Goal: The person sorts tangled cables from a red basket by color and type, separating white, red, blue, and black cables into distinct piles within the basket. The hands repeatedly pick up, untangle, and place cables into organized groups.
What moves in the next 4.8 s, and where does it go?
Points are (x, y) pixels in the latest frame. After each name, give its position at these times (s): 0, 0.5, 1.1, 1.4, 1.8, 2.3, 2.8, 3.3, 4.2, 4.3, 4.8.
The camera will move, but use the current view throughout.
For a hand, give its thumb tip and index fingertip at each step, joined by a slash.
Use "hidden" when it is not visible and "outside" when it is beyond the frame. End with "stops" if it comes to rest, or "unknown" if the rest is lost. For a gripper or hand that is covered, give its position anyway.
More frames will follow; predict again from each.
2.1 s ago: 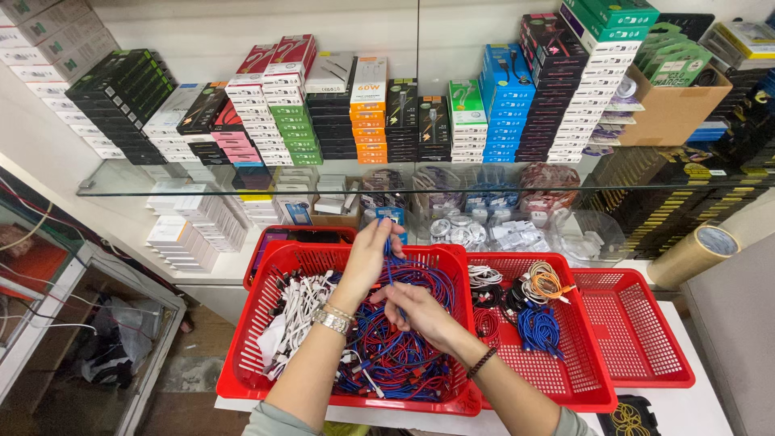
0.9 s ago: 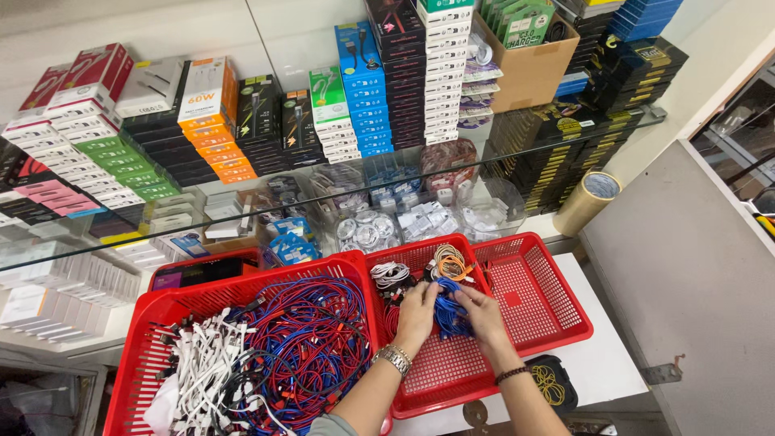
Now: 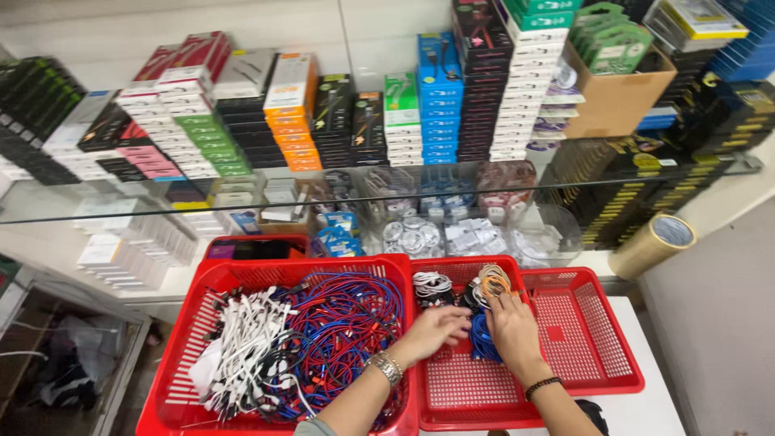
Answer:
blue braided cable: (482, 333) (449, 361) stops
red braided cable: hidden hidden hidden (332, 265) (332, 221) (363, 249) (342, 241) (321, 233) (274, 262) (284, 268) (269, 260)
left hand: (465, 317)/(475, 308) (312, 313)/(314, 300) (324, 319)/(330, 302) (322, 266)/(317, 258) (307, 252)/(303, 253) (355, 318)/(352, 330) (291, 275)/(302, 281) (283, 272)/(303, 282) (268, 233)/(286, 232) (274, 255)/(282, 253) (263, 241)/(280, 242)
right hand: (484, 310)/(489, 300) (370, 312)/(373, 306) (369, 328)/(369, 321) (340, 278)/(336, 267) (356, 237)/(357, 246) (368, 218)/(377, 222) (380, 240)/(380, 238) (369, 202)/(370, 205) (299, 315)/(293, 322) (313, 300)/(312, 308) (300, 297)/(290, 315)

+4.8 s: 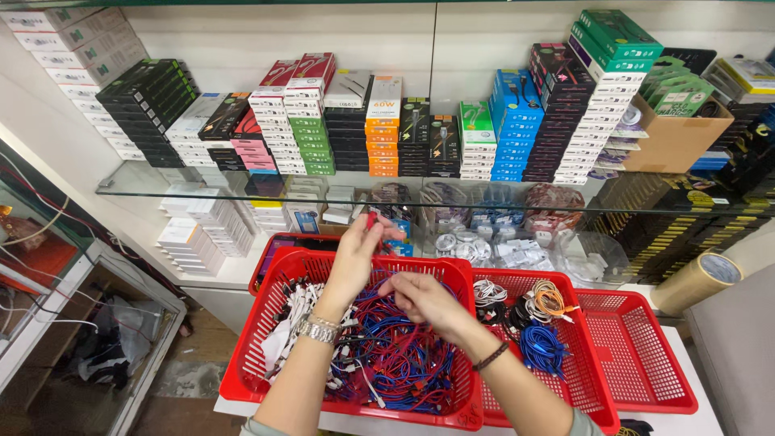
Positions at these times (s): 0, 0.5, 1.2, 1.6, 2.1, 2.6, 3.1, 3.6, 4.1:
red braided cable: (375, 242) (407, 272) (389, 272) (389, 264) (408, 248) (404, 247) (392, 240) (380, 245) (355, 239)
left hand: (379, 223)/(390, 226) (368, 288)/(362, 306) (389, 258)/(381, 254) (382, 258)/(375, 268) (389, 266)/(382, 272) (365, 266)/(355, 271) (369, 259)/(357, 267) (360, 230)/(364, 254) (337, 225)/(348, 225)
right hand: (395, 279)/(383, 294) (453, 278)/(453, 290) (411, 291)/(400, 296) (430, 280)/(411, 277) (395, 289)/(386, 292) (447, 253)/(439, 261) (399, 258)/(388, 269) (408, 268)/(404, 258) (391, 290)/(379, 299)

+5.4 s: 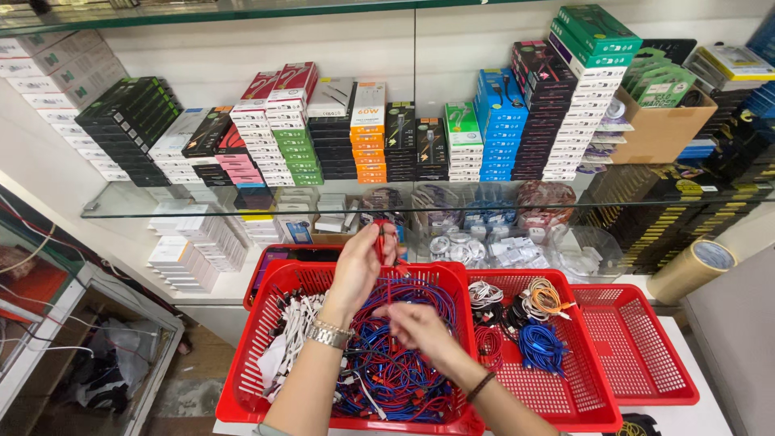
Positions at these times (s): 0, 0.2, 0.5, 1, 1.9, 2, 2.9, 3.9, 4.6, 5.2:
red braided cable: (386, 248) (408, 278) (449, 269) (506, 314) (493, 333) (490, 333) (488, 346) stops
dark gray cable: hidden hidden hidden hidden hidden hidden hidden (388, 267) (385, 268) (376, 255)
left hand: (373, 225)/(392, 230) (409, 264)/(405, 283) (430, 245)/(443, 264) (502, 288)/(504, 297) (469, 321)/(469, 299) (415, 308)/(411, 292) (460, 383)/(448, 371) (355, 286)/(363, 296) (381, 265)/(382, 281) (348, 255)/(359, 266)
right hand: (392, 307)/(379, 316) (409, 295)/(408, 297) (461, 264)/(450, 257) (509, 305)/(499, 296) (489, 324)/(494, 314) (488, 323)/(494, 313) (470, 307)/(474, 308) (449, 236)/(440, 241) (399, 264)/(394, 255) (415, 245)/(410, 248)

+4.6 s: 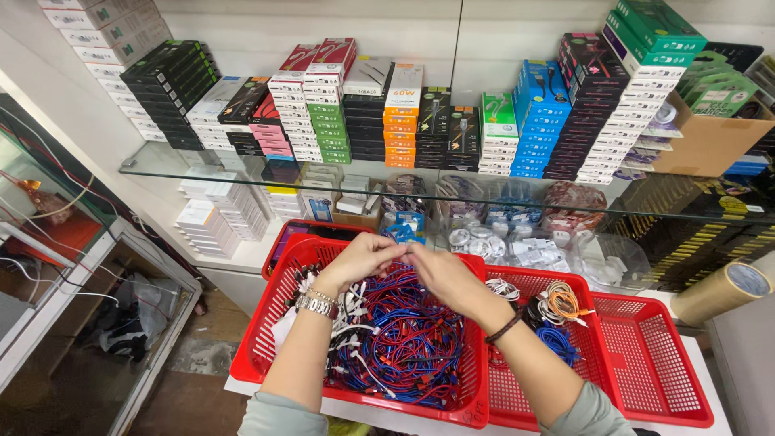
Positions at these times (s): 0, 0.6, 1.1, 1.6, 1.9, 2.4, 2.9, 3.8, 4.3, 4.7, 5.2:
dark gray cable: (407, 252) (397, 238) (416, 255) (394, 258) (398, 246) (407, 243) (391, 247) (424, 276) (424, 273) (426, 271) (421, 267)
left hand: (402, 249)/(402, 264) (371, 234)/(381, 246) (392, 264)/(392, 278) (380, 248)/(372, 255) (381, 224)/(393, 231) (387, 229)/(401, 236) (372, 225)/(383, 243) (417, 276)/(422, 273) (418, 274)/(423, 268) (415, 266)/(424, 263) (411, 262)/(419, 259)
right hand: (422, 248)/(417, 239) (438, 232)/(433, 235) (445, 247)/(442, 250) (424, 265)/(420, 276) (403, 281)/(396, 292) (429, 263)/(426, 278) (443, 257)/(432, 262) (432, 260)/(425, 259) (445, 263)/(443, 259) (447, 274)/(444, 254) (451, 289)/(439, 275)

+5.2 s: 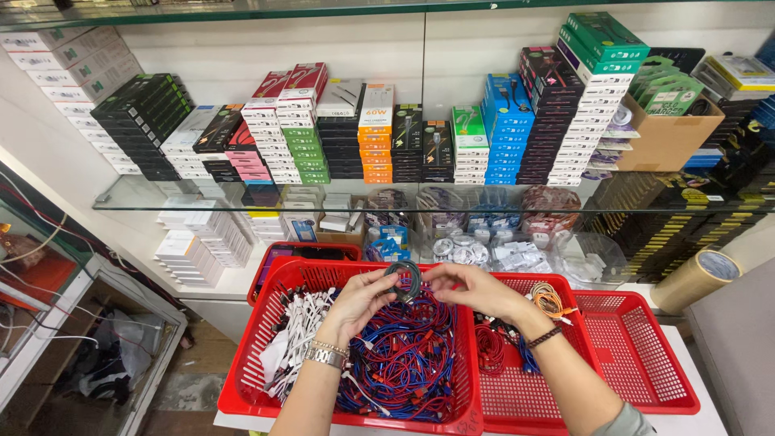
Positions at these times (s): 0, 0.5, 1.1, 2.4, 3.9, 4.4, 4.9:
dark gray cable: (404, 281) (403, 274) (431, 280) (562, 293) (544, 299) stops
red braided cable: hidden hidden hidden hidden (400, 334) (394, 333) (401, 262)
left hand: (395, 276)/(403, 273) (394, 271)/(398, 267) (418, 278)/(425, 274) (572, 322)/(558, 301) (395, 323)/(394, 323) (376, 329)/(365, 309) (376, 268)/(392, 282)
right hand: (436, 300)/(423, 287) (449, 270)/(444, 274) (445, 283)/(441, 271) (564, 280)/(571, 276) (399, 328)/(405, 314) (398, 319)/(396, 310) (430, 267)/(425, 254)

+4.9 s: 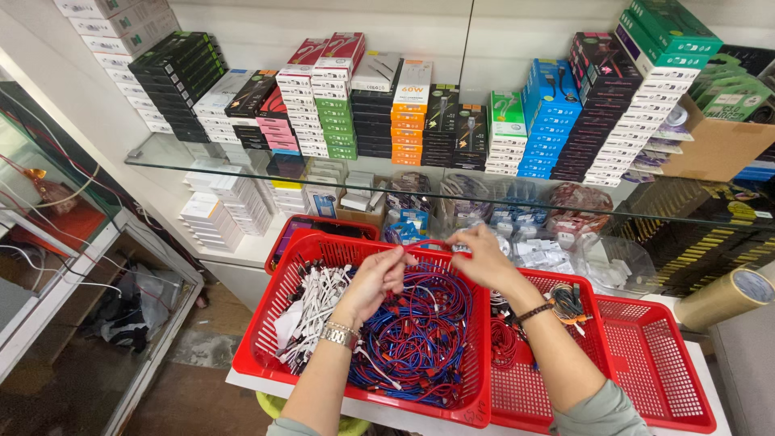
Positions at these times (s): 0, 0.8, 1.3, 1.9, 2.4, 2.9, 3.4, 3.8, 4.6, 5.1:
red braided cable: (424, 246) (410, 247) (392, 220) (401, 232) (370, 237) (375, 205) (405, 256) (364, 226) (341, 201) (389, 265)
left hand: (399, 249)/(414, 265) (403, 245)/(411, 266) (381, 200)/(391, 201) (405, 223)/(414, 230) (394, 262)/(382, 252) (344, 194)/(349, 205) (394, 264)/(385, 258) (358, 225)/(341, 230) (300, 196)/(306, 194) (386, 237)/(385, 271)
right hand: (452, 254)/(448, 240) (424, 263)/(420, 236) (400, 282)/(384, 282) (415, 276)/(404, 289) (501, 259)/(504, 253) (461, 278)/(457, 292) (492, 281)/(461, 273) (491, 285)/(475, 292) (461, 293)/(455, 300) (497, 248)/(489, 251)

